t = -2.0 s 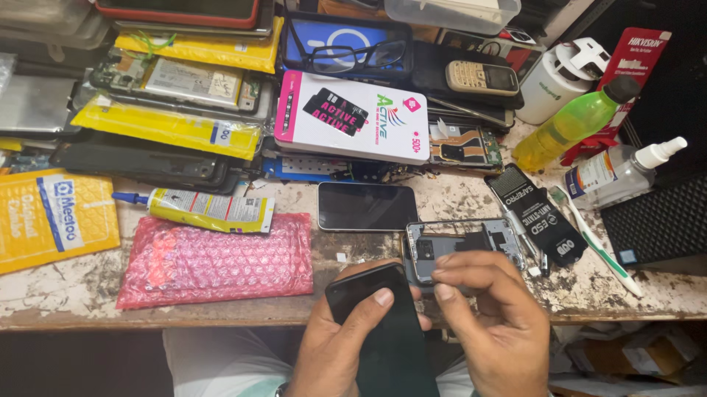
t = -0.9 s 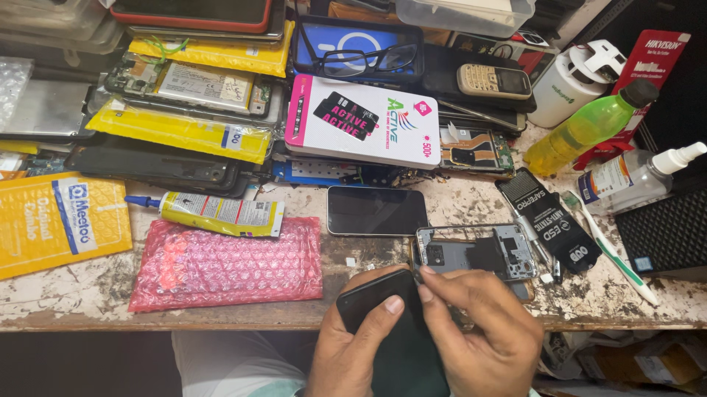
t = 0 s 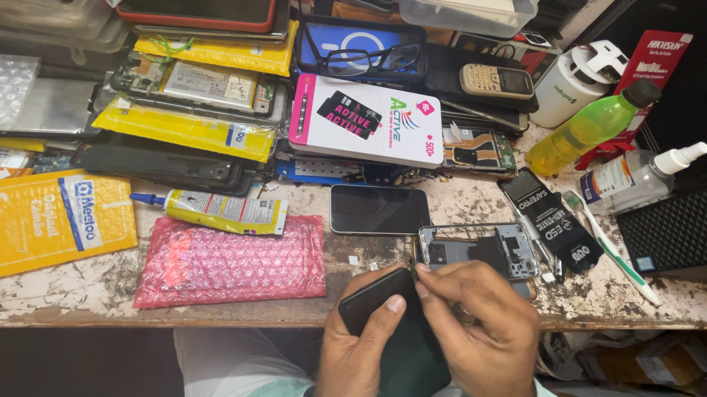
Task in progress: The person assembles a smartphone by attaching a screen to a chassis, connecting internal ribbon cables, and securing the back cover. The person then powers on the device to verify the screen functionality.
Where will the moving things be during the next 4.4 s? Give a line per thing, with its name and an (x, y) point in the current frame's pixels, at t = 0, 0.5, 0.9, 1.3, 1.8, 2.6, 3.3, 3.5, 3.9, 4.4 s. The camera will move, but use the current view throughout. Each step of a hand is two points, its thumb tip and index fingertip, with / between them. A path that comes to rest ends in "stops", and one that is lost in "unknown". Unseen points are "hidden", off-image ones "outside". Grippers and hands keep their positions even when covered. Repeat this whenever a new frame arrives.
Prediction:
black display panel with orange flex cable: (398, 336) (400, 342) (362, 303) (354, 295) (345, 294) (344, 290) (342, 287) (342, 288) (344, 290) (343, 294)
thin metal pry blade: (414, 272) (420, 284) (427, 298) (432, 310) (440, 327) (436, 323) (429, 318) (431, 318) (436, 317) (435, 321)
left hand: (398, 303)/(401, 275) (400, 305)/(401, 275) (320, 249)/(341, 231) (340, 277)/(358, 237) (329, 277)/(369, 256) (331, 273)/(370, 252) (324, 273)/(352, 250) (319, 272)/(360, 250) (311, 277)/(363, 253) (300, 285)/(363, 257)
right hand: (422, 291)/(422, 270) (426, 297)/(430, 280) (469, 355)/(466, 345) (429, 367)/(425, 355) (453, 340)/(461, 321) (446, 337)/(456, 316) (439, 332)/(443, 309) (441, 332)/(444, 311) (447, 332)/(450, 311) (448, 338)/(443, 320)

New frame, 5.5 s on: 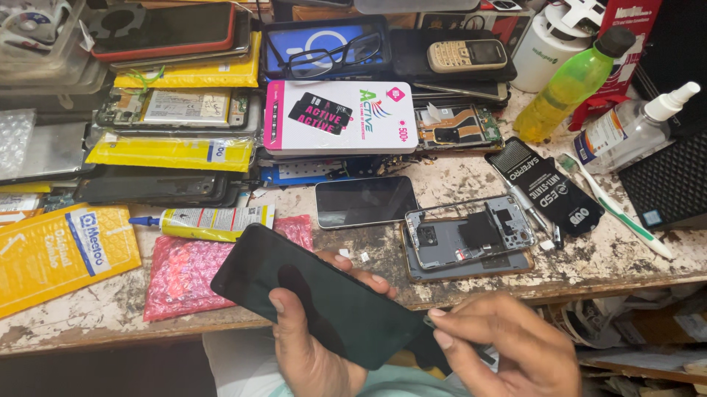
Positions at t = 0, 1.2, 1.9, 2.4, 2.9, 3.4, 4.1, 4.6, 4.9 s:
black display panel with orange flex cable: (317, 296) (217, 308) (294, 288) (336, 274) (342, 267) (345, 268) (350, 266) (352, 270) (353, 270)
thin metal pry blade: (429, 320) (424, 183) (442, 191) stops
black ESD anti-static film sheet: (545, 186) (545, 186) (533, 177) (585, 171) (649, 265) (586, 329) (555, 292) (559, 295) (556, 304)
left hand: (273, 296)/(337, 263) (163, 315)/(231, 269) (259, 282)/(321, 260) (300, 254)/(354, 241) (306, 246)/(360, 238) (318, 254)/(362, 238) (333, 261)/(359, 240) (340, 267)/(366, 246) (342, 267)/(365, 246)
right hand: (442, 336)/(441, 313) (431, 187)/(432, 178) (542, 201)/(576, 164) (585, 171)/(614, 153) (626, 291)/(599, 263) (464, 305)/(463, 293) (445, 298)/(451, 284) (448, 296)/(453, 283) (449, 296)/(457, 281)

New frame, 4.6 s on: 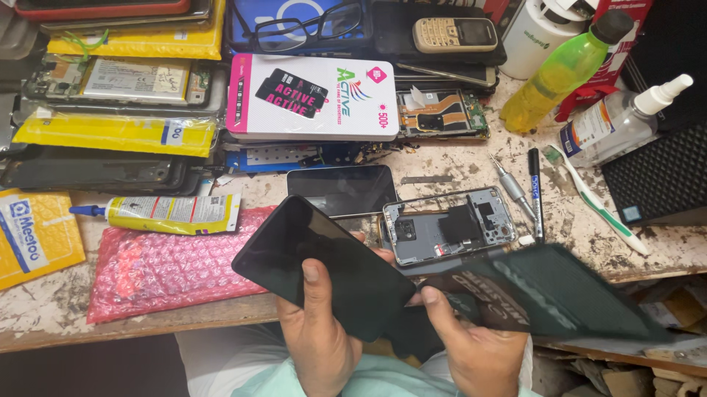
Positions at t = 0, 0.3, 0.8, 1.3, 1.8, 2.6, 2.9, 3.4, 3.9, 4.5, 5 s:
black display panel with orange flex cable: (325, 268) (326, 268) (324, 269) (325, 269) (324, 270) (318, 285) (320, 281) (325, 276) (322, 279) (320, 280) (333, 271)
silver and black phone chassis: hidden hidden hidden hidden hidden (340, 281) (331, 273) (336, 271) (331, 272) (330, 272) (345, 263)
black ESD anti-static film sheet: (541, 293) (537, 302) (518, 326) (503, 338) (526, 286) (462, 382) (450, 381) (440, 380) (415, 377) (524, 344) (485, 371)
left hand: (311, 265)/(341, 240) (313, 265)/(340, 241) (314, 268)/(338, 245) (315, 266)/(342, 244) (311, 264)/(341, 241) (291, 289)/(286, 240) (379, 295)/(307, 243) (374, 282)/(323, 253) (381, 287)/(321, 251) (381, 290)/(323, 256) (378, 286)/(326, 239)
right hand: (427, 292)/(433, 278) (429, 292)/(437, 276) (425, 292)/(435, 278) (421, 296)/(427, 288) (429, 299)/(439, 277) (426, 381)/(421, 340) (427, 390)/(425, 340) outside/(418, 334) (415, 360)/(413, 328) (406, 329)/(420, 319) (411, 309)/(423, 294)

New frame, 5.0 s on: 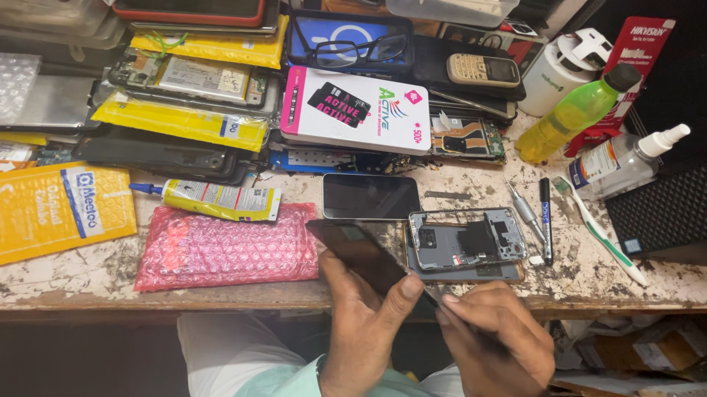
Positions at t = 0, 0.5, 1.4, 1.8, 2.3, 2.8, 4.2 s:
black display panel with orange flex cable: (370, 265) (400, 267) (420, 268) (420, 248) (387, 214) (393, 208) (391, 224)
silver and black phone chassis: (381, 258) (426, 258) (439, 245) (446, 232) (408, 214) (409, 203) (403, 224)
black ESD anti-static film sheet: (508, 364) (569, 270) (613, 283) (620, 201) (569, 145) (535, 177) (535, 177)
left hand: (413, 279)/(363, 237) (443, 315)/(394, 235) (452, 309)/(383, 226) (449, 300)/(382, 201) (426, 260)/(401, 201) (426, 247)/(405, 186) (437, 285)/(418, 168)
right hand: (438, 307)/(453, 290) (453, 288)/(478, 258) (461, 280)/(480, 271) (487, 253)/(505, 234) (552, 191)/(605, 138) (553, 199)/(572, 174) (449, 341)/(459, 298)

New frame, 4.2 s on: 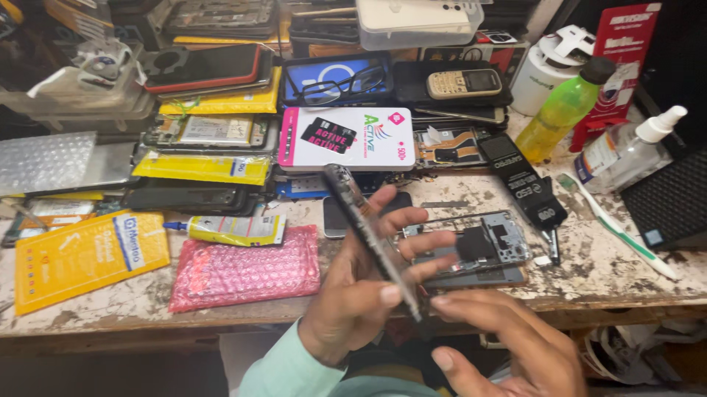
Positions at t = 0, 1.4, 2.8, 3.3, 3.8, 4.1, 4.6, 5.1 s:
black display panel with orange flex cable: (367, 240) (388, 240) (364, 257) (355, 250) (346, 241) (336, 234) (376, 229) (432, 221)
silver and black phone chassis: (378, 239) (406, 237) (420, 221) (423, 218) (402, 221) (400, 212) (535, 195) (642, 229)
left hand: (404, 292)/(393, 187) (416, 284)/(400, 208) (353, 273)/(403, 255) (330, 253)/(388, 228) (320, 228)/(357, 213) (321, 237)/(362, 212) (367, 221)/(419, 213) (432, 212)/(443, 197)
right hand: (439, 348)/(444, 306) (465, 317)/(455, 279) (473, 292)/(470, 260) (475, 280)/(463, 254) (449, 263)/(438, 233) (458, 272)/(449, 238) (590, 274)/(588, 233) (699, 311)/(699, 269)

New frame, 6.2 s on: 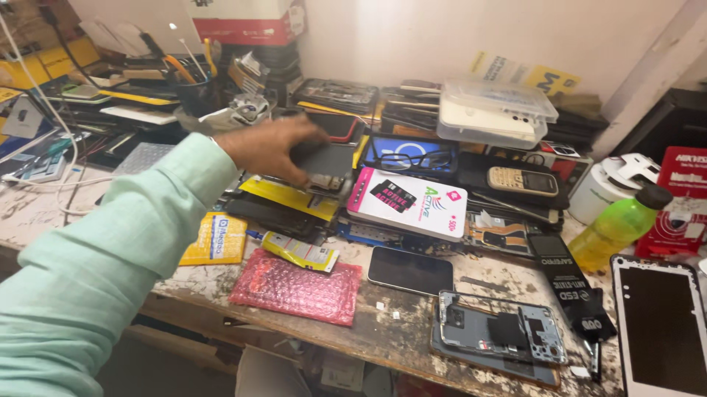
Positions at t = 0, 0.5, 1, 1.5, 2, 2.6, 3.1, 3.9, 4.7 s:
black display panel with orange flex cable: (323, 158) (316, 179) (314, 179) stops
silver and black phone chassis: hidden hidden hidden (367, 289) (172, 323) (211, 328) (233, 301) (225, 310) (168, 272)
pink bubble wrap pouch: (297, 287) (297, 287) (297, 287) (297, 287) (297, 287) (322, 272) (330, 268) (323, 267) (241, 251)
left hand: (308, 184)/(327, 139) (299, 204)/(319, 162) (306, 199)/(321, 150) (275, 288)/(345, 262) (169, 316)/(209, 286) (227, 329)/(241, 296) (230, 307)/(268, 264) (224, 311)/(253, 268) (207, 267)/(206, 258)

